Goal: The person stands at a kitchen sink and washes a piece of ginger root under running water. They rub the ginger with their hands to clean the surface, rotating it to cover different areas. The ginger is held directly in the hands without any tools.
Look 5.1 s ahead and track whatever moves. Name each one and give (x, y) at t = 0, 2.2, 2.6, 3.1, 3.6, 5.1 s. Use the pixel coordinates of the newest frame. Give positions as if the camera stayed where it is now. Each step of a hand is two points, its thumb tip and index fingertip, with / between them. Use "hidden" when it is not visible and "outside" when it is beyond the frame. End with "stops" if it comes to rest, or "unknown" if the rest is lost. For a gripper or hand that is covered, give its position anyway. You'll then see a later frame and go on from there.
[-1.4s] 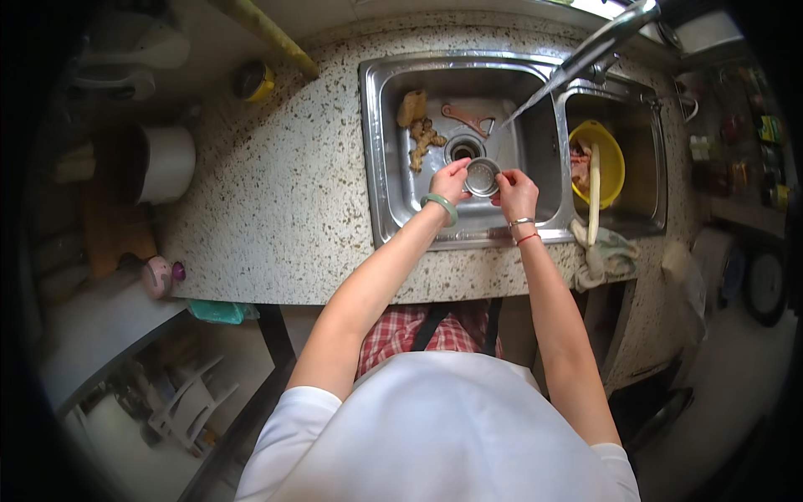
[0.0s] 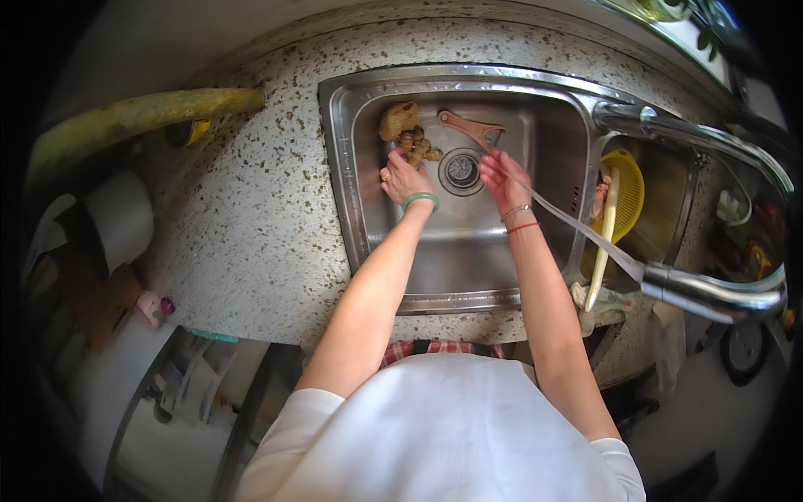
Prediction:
large knobby ginger root: (412, 153) (421, 208) stops
left hand: (421, 168)/(400, 153) (489, 145)/(502, 164) (477, 146)/(493, 156) (494, 150)/(508, 162) (483, 151)/(503, 171) (490, 159)/(503, 169)
right hand: (504, 153)/(492, 154) (498, 176)/(491, 162) (495, 181)/(491, 167) (503, 180)/(501, 168) (497, 184)/(494, 175) (512, 182)/(502, 183)

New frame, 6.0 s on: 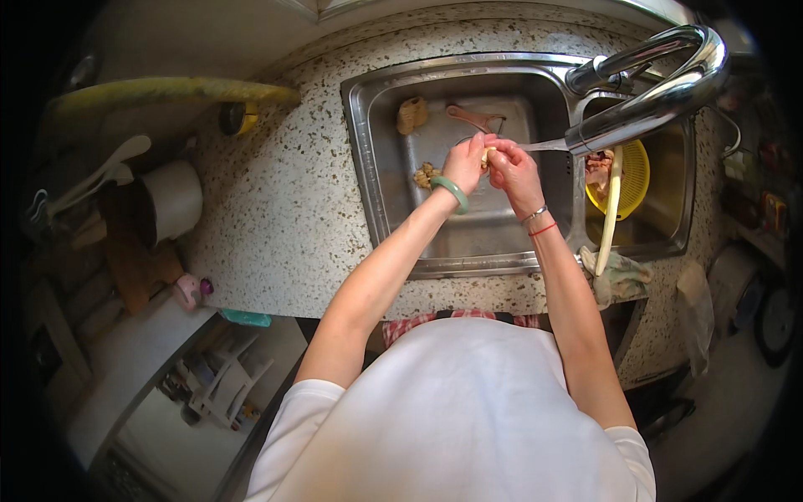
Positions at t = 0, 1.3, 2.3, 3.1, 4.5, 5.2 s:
small ginger piece: (486, 156) (486, 152) (494, 151) (497, 152) (502, 153) (497, 159)
left hand: (481, 132)/(498, 139) (478, 132)/(496, 141) (486, 121)/(510, 139) (488, 132)/(515, 145) (493, 127)/(509, 147) (484, 140)/(509, 151)
right hand: (493, 152)/(485, 147) (490, 157)/(486, 145) (500, 149)/(493, 153) (510, 142)/(501, 155) (514, 154)/(504, 162) (506, 159)/(507, 156)

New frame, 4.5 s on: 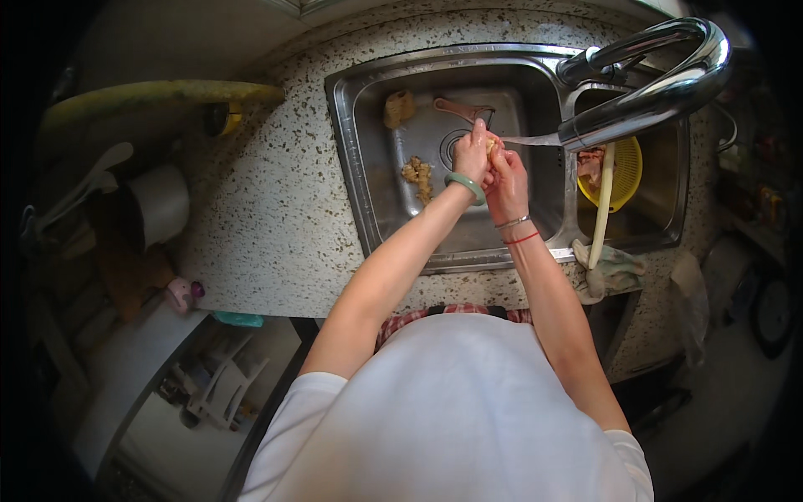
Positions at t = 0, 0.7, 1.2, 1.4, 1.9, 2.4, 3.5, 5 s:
left hand: (481, 119)/(497, 140) (472, 133)/(497, 144) (473, 131)/(500, 140) (477, 126)/(505, 138) (476, 128)/(504, 141) (475, 133)/(504, 148) (476, 119)/(503, 133) (481, 125)/(501, 132)
right hand: (502, 147)/(493, 155) (495, 152)/(495, 149) (490, 153)/(490, 145) (492, 149)/(491, 142) (488, 154)/(484, 145) (491, 153)/(484, 147) (493, 153)/(483, 147) (487, 147)/(487, 141)

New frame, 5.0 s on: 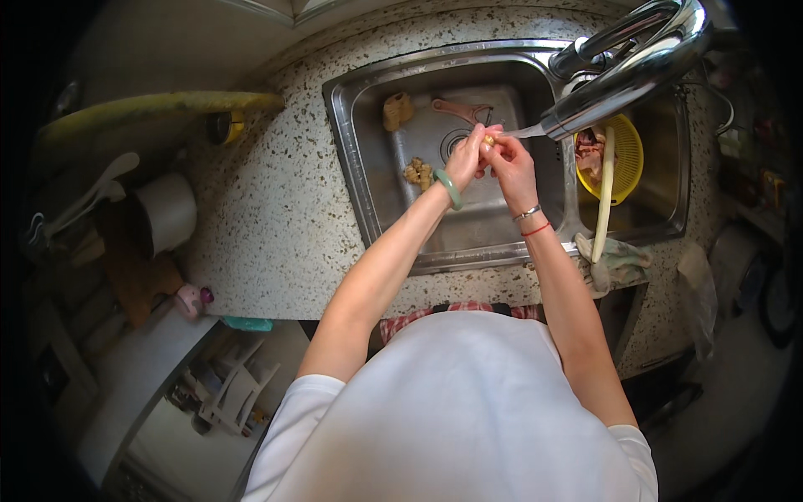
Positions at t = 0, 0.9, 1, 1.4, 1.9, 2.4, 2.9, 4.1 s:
left hand: (478, 123)/(499, 129) (485, 144)/(487, 135) (483, 144)/(484, 132) (486, 151)/(482, 152) (493, 152)/(487, 161) (486, 152)/(481, 158) (488, 153)/(486, 162) (481, 151)/(481, 168)
right hand: (485, 144)/(485, 139) (484, 151)/(492, 137) (498, 137)/(496, 130) (508, 133)/(494, 135) (503, 136)/(488, 140) (501, 138)/(486, 139) stops

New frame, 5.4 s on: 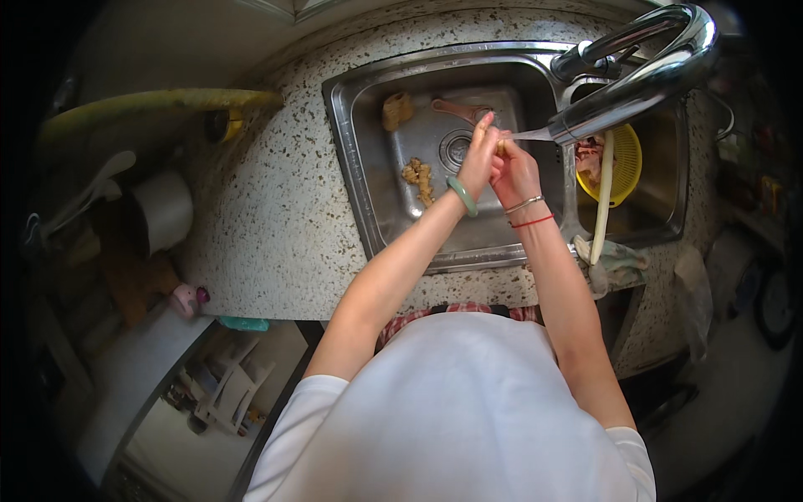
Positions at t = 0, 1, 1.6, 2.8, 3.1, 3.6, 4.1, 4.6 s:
small ginger piece: (502, 147) (489, 136) (490, 140) (485, 148) (486, 147) (488, 150) (486, 152) (496, 141)
left hand: (488, 127)/(501, 122) (489, 142)/(493, 127) (483, 136)/(484, 131) (484, 151)/(486, 138) (485, 149)/(487, 138) (483, 151)/(485, 143) (484, 151)/(485, 145) (494, 144)/(503, 139)
right hand: (508, 133)/(497, 136) (503, 131)/(494, 147) (502, 139)/(484, 134) (498, 142)/(493, 146) (500, 141)/(495, 147) (502, 142)/(493, 153) (498, 144)/(490, 155) (505, 139)/(502, 147)

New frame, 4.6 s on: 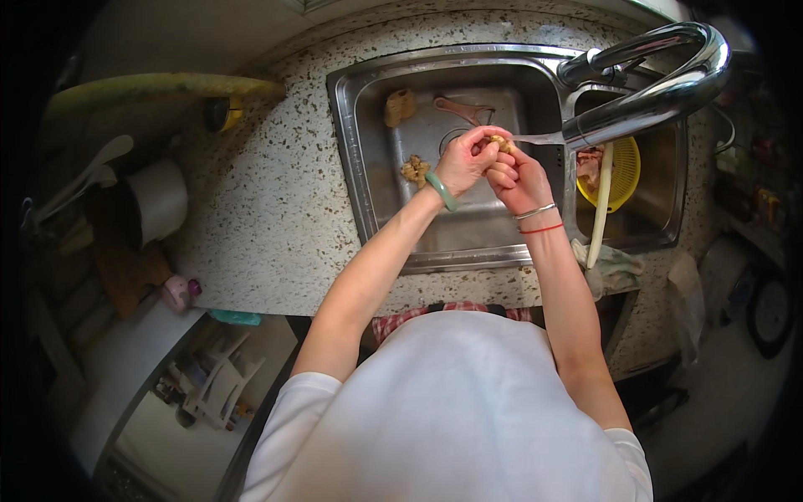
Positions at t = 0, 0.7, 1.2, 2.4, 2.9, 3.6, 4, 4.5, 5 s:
small ginger piece: (499, 142) (490, 133) (490, 137) hidden hidden (508, 195) hidden hidden hidden
large knobby ginger root: (415, 171) (415, 171) (415, 171) hidden (447, 181) (451, 169) (474, 151) (481, 141) (495, 141)
left hand: (498, 145)/(507, 140) (497, 129)/(495, 138) (494, 135)/(503, 145) (425, 168)/(419, 145) (444, 173)/(433, 154) (447, 165)/(436, 156) (470, 129)/(482, 126) (471, 127)/(482, 122) (484, 124)/(502, 131)
right hand: (509, 140)/(506, 148) (507, 128)/(486, 143) (501, 135)/(489, 152) (504, 172)/(500, 170) (486, 181)/(492, 179) (454, 175)/(460, 183) (490, 143)/(475, 143) (488, 124)/(477, 131) (506, 124)/(490, 130)

